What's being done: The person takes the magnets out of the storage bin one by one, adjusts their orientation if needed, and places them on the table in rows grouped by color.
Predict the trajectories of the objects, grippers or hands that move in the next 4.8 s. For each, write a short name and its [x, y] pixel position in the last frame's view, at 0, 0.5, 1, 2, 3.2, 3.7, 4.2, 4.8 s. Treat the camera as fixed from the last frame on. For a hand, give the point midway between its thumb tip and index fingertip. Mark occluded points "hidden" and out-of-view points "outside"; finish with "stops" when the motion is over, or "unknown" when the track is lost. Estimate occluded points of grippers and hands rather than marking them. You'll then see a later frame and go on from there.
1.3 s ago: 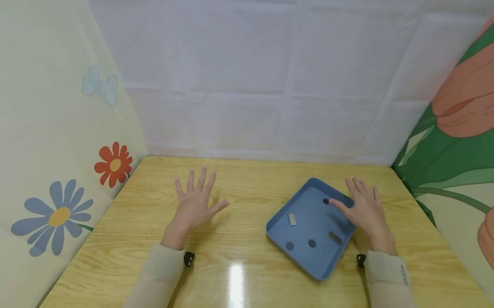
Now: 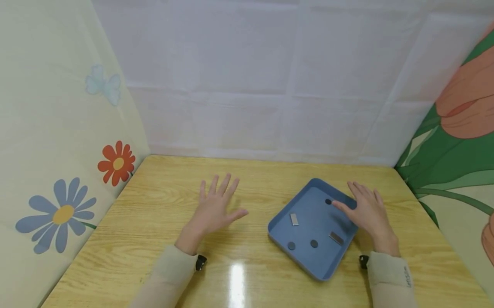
left hand: [234, 194] [249, 204] [258, 212] [266, 227] [264, 236] [264, 235] [264, 235] [261, 229]

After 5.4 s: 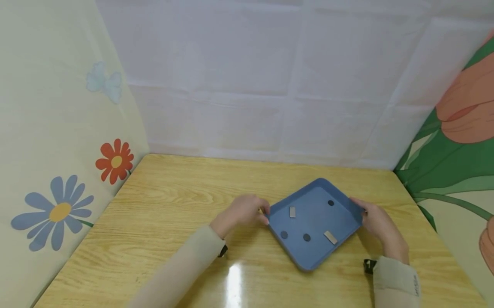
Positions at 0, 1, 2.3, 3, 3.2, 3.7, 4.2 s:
blue plastic tray: [315, 222] [316, 213] [320, 207] [320, 207] [320, 206] [320, 207] [321, 203]
left hand: [260, 220] [264, 203] [268, 189] [274, 191] [275, 197] [276, 200] [276, 193]

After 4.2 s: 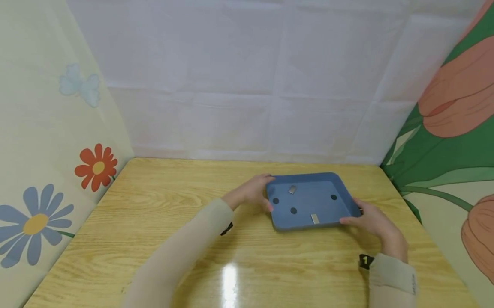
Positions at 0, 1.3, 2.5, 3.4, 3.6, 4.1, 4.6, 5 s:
long silver bar magnet: [315, 219] [315, 219] [315, 219] [315, 219] [313, 214] [315, 214] [316, 211] [315, 203]
left hand: [266, 193] [277, 195] [303, 210] [307, 216] [306, 217] [305, 217] [305, 213] [305, 204]

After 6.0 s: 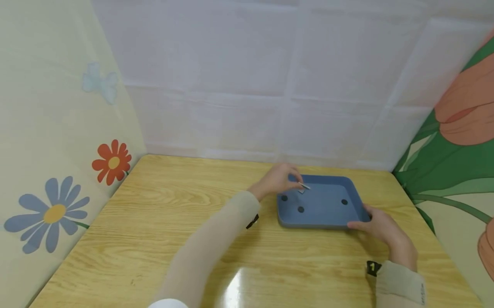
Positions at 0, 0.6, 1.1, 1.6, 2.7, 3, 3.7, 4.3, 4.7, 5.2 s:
long silver bar magnet: [305, 187] [285, 184] [268, 184] [259, 188] [256, 194] stops
left hand: [294, 188] [275, 185] [259, 184] [249, 188] [246, 196] [247, 196] [252, 189] [276, 183] [287, 185] [297, 188]

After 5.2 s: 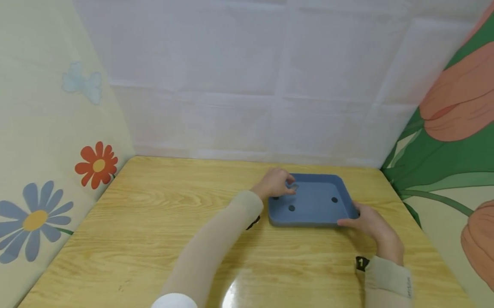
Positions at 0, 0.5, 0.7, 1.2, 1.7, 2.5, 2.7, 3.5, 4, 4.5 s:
short silver bar magnet: [293, 188] [293, 188] [294, 188] [295, 188] [297, 190] [298, 191] [298, 192] [300, 191] [301, 183] [294, 178]

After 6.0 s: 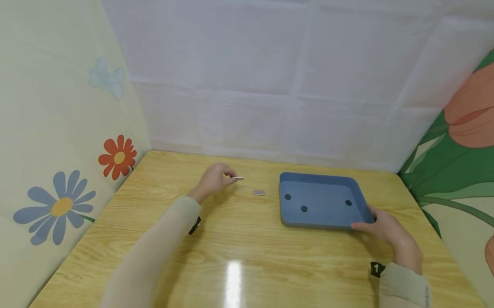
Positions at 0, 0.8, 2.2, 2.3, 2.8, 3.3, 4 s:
short silver bar magnet: [238, 178] [230, 188] [230, 189] [230, 189] [230, 190] hidden hidden
left hand: [228, 181] [220, 190] [220, 191] [220, 191] [223, 190] [241, 183] [273, 188]

